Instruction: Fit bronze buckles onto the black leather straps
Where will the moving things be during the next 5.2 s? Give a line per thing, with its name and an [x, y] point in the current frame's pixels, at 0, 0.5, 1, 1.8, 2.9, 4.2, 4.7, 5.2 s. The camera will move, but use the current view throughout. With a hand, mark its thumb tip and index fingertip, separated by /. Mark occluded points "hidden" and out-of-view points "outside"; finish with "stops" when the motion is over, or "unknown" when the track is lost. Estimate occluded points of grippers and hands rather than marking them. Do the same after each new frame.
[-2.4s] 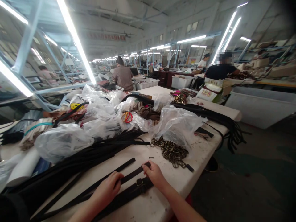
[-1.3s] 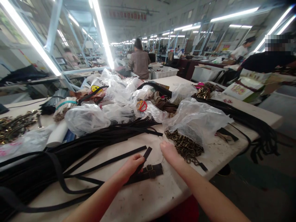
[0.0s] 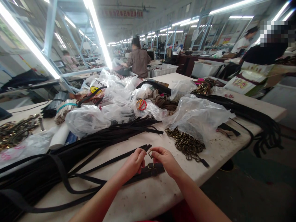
black leather strap: [144, 152] [146, 155] [146, 156] [150, 163] [150, 161] [143, 162] [143, 168] [148, 167]
bronze buckle: [150, 154] [152, 151] [152, 152] [154, 159] [150, 157] [146, 162] [150, 168] [151, 165]
left hand: [146, 152]/[146, 158] [151, 155]/[149, 158] [152, 155]/[149, 159] [152, 166]/[150, 174] [147, 160]/[149, 161] [148, 170]/[142, 166] [144, 170]/[145, 167] [149, 169]/[149, 166]
right hand: [152, 153]/[150, 150] [154, 151]/[153, 148] [153, 154]/[152, 153] [156, 159]/[156, 157] [150, 157]/[151, 159] [148, 164]/[149, 163] [153, 164]/[155, 161] [154, 163]/[155, 161]

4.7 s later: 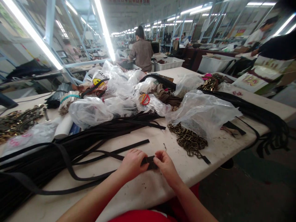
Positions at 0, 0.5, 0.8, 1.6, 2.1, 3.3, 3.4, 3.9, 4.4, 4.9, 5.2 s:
black leather strap: [145, 161] [150, 160] [146, 159] [140, 168] stops
black leather strap: [129, 147] [129, 147] [129, 147] [152, 150] [148, 143] [143, 142] [144, 143] [146, 143] [144, 141] [148, 146] [146, 147]
bronze buckle: hidden hidden hidden hidden hidden [147, 146] [148, 148] [148, 147] [154, 142] [155, 142] [152, 145]
left hand: [146, 163]/[146, 160] [150, 162]/[151, 160] [142, 160]/[144, 155] [145, 152]/[147, 152] [148, 146]/[149, 145] [146, 145]/[146, 148] [146, 145]/[146, 149] [148, 147]/[147, 150] [146, 144]/[145, 148] [148, 148]/[148, 152] [147, 149]/[148, 151]
right hand: [154, 158]/[156, 155] [155, 157]/[157, 154] [158, 152]/[156, 147] [157, 146]/[156, 145] [170, 130]/[170, 131] [150, 148]/[148, 147] [151, 148]/[148, 146] [149, 145]/[149, 146] [155, 142]/[154, 137] [156, 141]/[156, 137] [154, 145]/[153, 140]

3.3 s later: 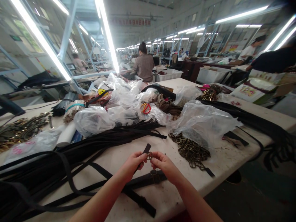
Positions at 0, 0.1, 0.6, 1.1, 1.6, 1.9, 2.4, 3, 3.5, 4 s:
black leather strap: [145, 152] [146, 152] [148, 153] [146, 151] [150, 156] [148, 157] [148, 156] [139, 158] [140, 160] [144, 161]
bronze buckle: [149, 156] [151, 158] [153, 156] [163, 151] [166, 151] [158, 154] [151, 157] [142, 156] [141, 158] [144, 159]
left hand: [148, 154]/[148, 158] [148, 155]/[148, 159] [150, 157]/[149, 160] [148, 153]/[147, 157] [150, 158]/[150, 162] [149, 159]/[150, 161] [145, 158]/[147, 150] [140, 155]/[138, 158] [143, 161]/[144, 159] [145, 163]/[147, 158]
right hand: [152, 158]/[150, 157] [153, 158]/[150, 156] [151, 155]/[151, 156] [157, 151]/[155, 147] [158, 151]/[158, 146] [156, 154]/[155, 149] [150, 157]/[150, 155] [143, 159]/[144, 159] [143, 161]/[144, 161] [147, 159]/[149, 153]

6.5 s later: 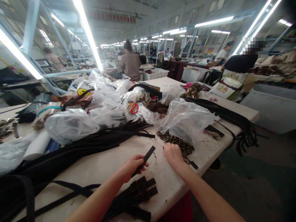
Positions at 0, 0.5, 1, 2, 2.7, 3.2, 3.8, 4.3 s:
black leather strap: [146, 157] [142, 153] [142, 155] [149, 154] [152, 157] [148, 157] [136, 157] [133, 160]
bronze buckle: hidden [149, 158] [147, 163] [162, 149] [157, 153] [150, 158] [140, 157] [139, 161]
left hand: [145, 162]/[147, 160] [145, 158]/[146, 162] [146, 162]/[145, 165] [150, 157]/[150, 162] [148, 160]/[147, 166] [146, 160]/[149, 154] [137, 157]/[138, 155] [138, 158]/[137, 160]
right hand: [166, 149]/[165, 150] [152, 158]/[153, 159] [149, 159]/[147, 157] [163, 150]/[163, 144] [158, 154]/[159, 152] [148, 158]/[148, 159] [140, 158]/[141, 159] [140, 160]/[140, 162]

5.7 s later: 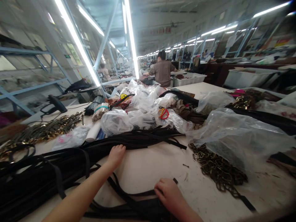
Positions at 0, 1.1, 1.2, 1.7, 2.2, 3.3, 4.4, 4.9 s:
black leather strap: [146, 194] [160, 188] stops
black leather strap: hidden [172, 160] [172, 160] [162, 152] [161, 158] [174, 162] [167, 157] [174, 160]
bronze buckle: hidden hidden [190, 151] [180, 151] [168, 169] [185, 158] [173, 166] [183, 160]
left hand: [124, 152]/[127, 151] [167, 165]/[168, 165] [168, 165]/[167, 164] [165, 159]/[164, 159] [168, 164]/[164, 169] [172, 165]/[172, 167] [174, 162]/[170, 168] [172, 160]/[172, 168]
right hand: [158, 190]/[158, 194] [198, 154]/[195, 155] [197, 153]/[194, 154] [184, 153]/[182, 154] [169, 165]/[169, 163] [187, 159]/[185, 154] [175, 164]/[171, 161] [185, 161]/[185, 160]

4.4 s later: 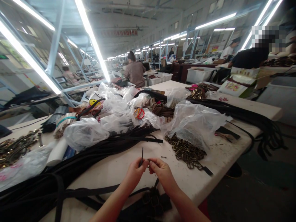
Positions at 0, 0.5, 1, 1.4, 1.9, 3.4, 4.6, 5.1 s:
black leather strap: [142, 157] [149, 159] [152, 165] [151, 164] [141, 164] [136, 204] [136, 204] hidden
black leather strap: hidden hidden hidden hidden hidden hidden [134, 149] [148, 175]
bronze buckle: [148, 164] [156, 156] [151, 164] [150, 161] [145, 162] [151, 204] [151, 204] hidden
left hand: [149, 161]/[147, 167] [147, 159]/[149, 166] [147, 164]/[149, 162] [148, 164]/[149, 167] [141, 162]/[141, 164] [116, 169]/[118, 166] [135, 155]/[135, 153] [143, 181]/[147, 173]
right hand: [150, 162]/[148, 160] [157, 156]/[158, 155] [151, 164]/[152, 163] [149, 162]/[150, 164] [145, 163]/[145, 164] [147, 185]/[146, 188] [149, 180]/[148, 184] [156, 170]/[153, 167]

